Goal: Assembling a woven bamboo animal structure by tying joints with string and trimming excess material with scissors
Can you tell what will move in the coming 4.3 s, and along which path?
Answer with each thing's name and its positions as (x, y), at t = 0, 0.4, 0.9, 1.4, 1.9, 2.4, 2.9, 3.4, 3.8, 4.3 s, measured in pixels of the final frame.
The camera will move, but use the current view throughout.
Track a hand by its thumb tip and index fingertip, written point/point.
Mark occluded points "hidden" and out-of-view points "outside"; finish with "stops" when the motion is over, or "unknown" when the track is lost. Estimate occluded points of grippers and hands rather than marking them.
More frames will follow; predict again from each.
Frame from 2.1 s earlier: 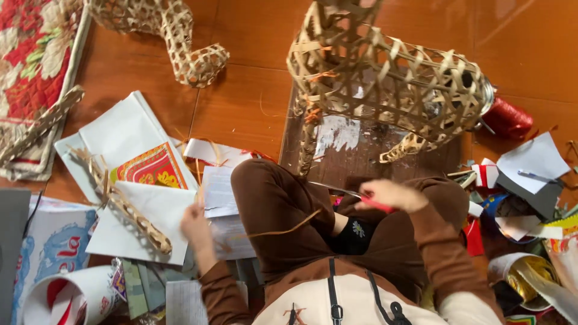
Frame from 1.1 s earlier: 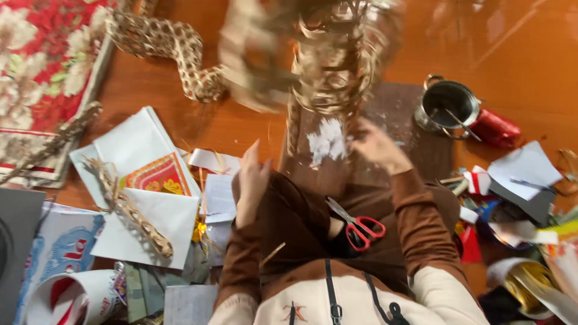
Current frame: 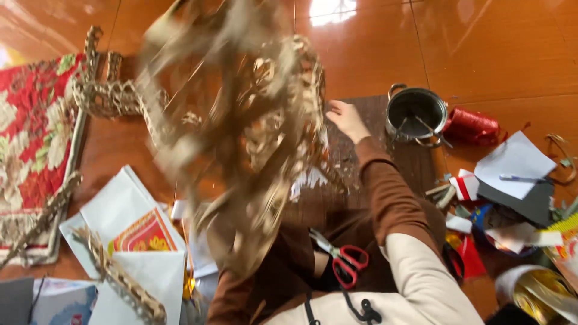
large woven bamboo animal frame: (266, 126) (276, 145) (277, 134) (320, 101) (316, 88) (338, 110) (338, 135) (337, 134) (344, 98) (328, 99)
left hand: (290, 145)/(281, 123) (273, 146)/(265, 123) (296, 137)/(288, 114) (284, 158)/(275, 137) (296, 155)/(286, 143) (320, 152)/(302, 136) (434, 154)/(428, 124) (408, 154)/(402, 123) (325, 146)/(311, 123) (307, 143)/(301, 120)
right hand: (326, 113)/(325, 102) (328, 118)/(335, 102) (330, 122)/(337, 105) (367, 141)/(360, 135) (396, 122)/(399, 77) (356, 105)/outside (343, 46)/outside (339, 103)/(312, 36) (434, 132)/(495, 46) (351, 149)/(356, 137)

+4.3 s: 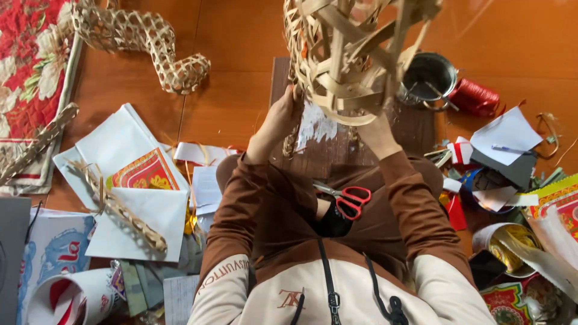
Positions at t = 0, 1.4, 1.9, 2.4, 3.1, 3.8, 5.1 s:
large woven bamboo animal frame: (336, 59) (312, 64) (312, 64) (312, 64) (306, 52) (295, 59) (299, 37)
thin orange tying strip: (265, 251) (265, 251) (208, 223) (285, 166) (322, 118) (319, 131) (324, 48)
left hand: (303, 111)/(300, 84) (177, 191)/(177, 192) (179, 195)/(180, 196) (286, 177)/(289, 169) (332, 124)/(322, 105) (326, 129)/(326, 112) (309, 43)/(308, 43)
right hand: (348, 120)/(353, 110) (355, 169)/(354, 160) (352, 169)/(353, 162) (292, 146)/(282, 150) (332, 136)/(327, 110) (335, 137)/(329, 139) (334, 29)/(338, 40)

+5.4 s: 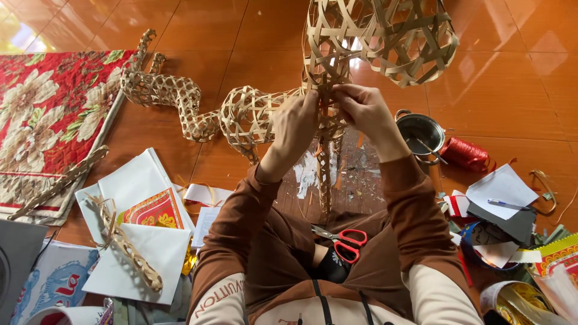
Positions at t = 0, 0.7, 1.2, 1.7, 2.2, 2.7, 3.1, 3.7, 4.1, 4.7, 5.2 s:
large woven bamboo animal frame: (307, 99) (301, 98) (297, 101) (304, 99) (292, 108) (293, 112) (302, 108) (293, 107) (299, 107) (302, 107) (298, 109)
left hand: (314, 96)/(314, 105) (337, 108)/(334, 104) (323, 125)/(319, 118) (304, 104)/(302, 106) (321, 116)/(320, 119) (325, 116)/(318, 118) (327, 112)/(330, 107) (321, 101)/(324, 90) (315, 104)/(315, 98) (314, 106)/(311, 111) (316, 114)/(313, 114)
right hand: (341, 95)/(333, 92) (331, 114)/(334, 119) (329, 115)/(323, 104) (319, 108)/(318, 103) (336, 91)/(330, 102) (321, 113)/(327, 113) (321, 126)/(322, 124) (325, 107)/(323, 102) (323, 113)/(318, 110) (346, 116)/(341, 126) (334, 243)/(335, 239)

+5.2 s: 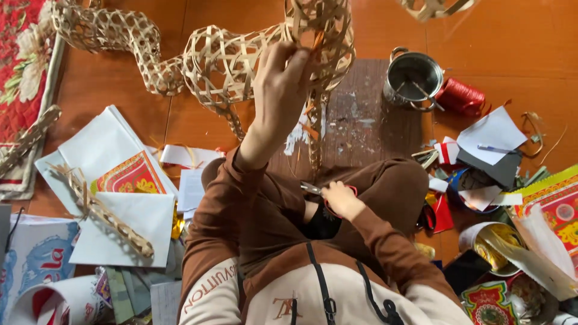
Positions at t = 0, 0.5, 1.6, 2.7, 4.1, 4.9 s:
large woven bamboo animal frame: (289, 50) (285, 44) (297, 49) (297, 49) (297, 49) (308, 62)
red-handled scissors: (327, 193) (355, 189) (361, 145) (371, 147) stops
thin orange tying strip: (317, 43) (310, 55) (274, 163) (302, 185) (334, 155) (331, 122)
left hand: (313, 57)/(309, 56) (302, 68)/(302, 69) (276, 142)/(275, 141) (295, 183)/(299, 178) (312, 125)/(303, 103) (318, 107)/(310, 94)
right hand: (327, 195)/(328, 191) (351, 201)/(341, 181) (353, 139)/(353, 140) (306, 179)/(303, 178) (339, 157)/(337, 158) (337, 127)/(337, 132)

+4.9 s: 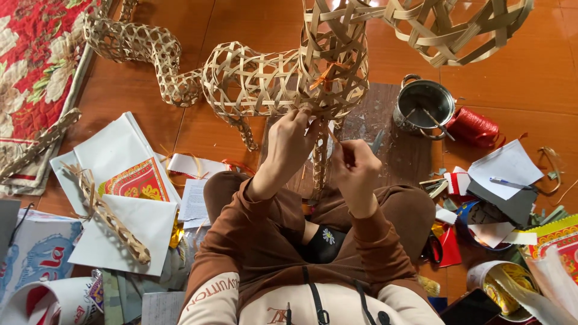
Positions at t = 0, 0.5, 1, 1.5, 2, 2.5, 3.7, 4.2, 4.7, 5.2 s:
thin orange tying strip: (332, 137) (326, 141) (323, 137) (321, 136) (324, 135) (323, 135) (329, 134) (329, 136) (336, 194) (331, 180)
left hand: (320, 121)/(314, 108) (325, 124)/(317, 112) (323, 126)/(325, 115) (320, 129)/(317, 123) (321, 124)/(317, 125) (318, 133)/(319, 123) (321, 131)/(316, 122) (322, 130)/(316, 122) (325, 190)/(332, 186) (311, 183)/(318, 180)
right hand: (339, 143)/(338, 147) (326, 144)/(331, 149) (322, 145)/(325, 149) (325, 140)/(328, 144) (322, 137)/(327, 142) (329, 136)/(331, 142) (330, 129)/(330, 134) (338, 141)/(333, 146) (384, 159)/(374, 160) (365, 164)/(351, 174)

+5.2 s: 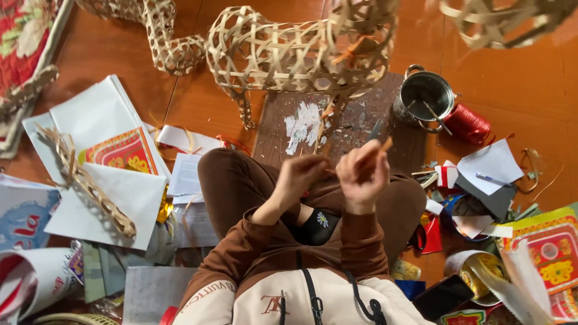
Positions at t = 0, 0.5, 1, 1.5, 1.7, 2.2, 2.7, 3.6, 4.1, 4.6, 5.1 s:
red-handled scissors: (375, 134) (375, 134) (361, 151) (356, 195) (357, 196) (357, 196) (359, 189) (346, 178) (343, 171) (340, 166) (341, 165)
thin orange tying strip: (348, 164) (312, 151) (313, 138) (315, 135) (317, 143) (316, 138) (317, 140) (336, 124) (347, 115) (335, 113) (331, 119)
left hand: (326, 165)/(333, 163) (315, 165)/(314, 157) (309, 149)/(307, 149) (309, 148)/(308, 150) (308, 152)/(308, 156) (306, 151)/(305, 154) (313, 144)/(315, 143) (324, 124)/(327, 111) (321, 127)/(325, 110) (321, 125)/(322, 115) (319, 122)/(321, 115)
right hand: (386, 150)/(371, 159) (318, 150)/(317, 152) (349, 156)/(369, 144) (344, 213)/(341, 191) (344, 213)/(343, 190) (345, 210)/(345, 192) (348, 200)/(348, 186) (341, 178)/(335, 184) (338, 174)/(339, 193) (332, 159)/(329, 179) (333, 160)/(327, 172)

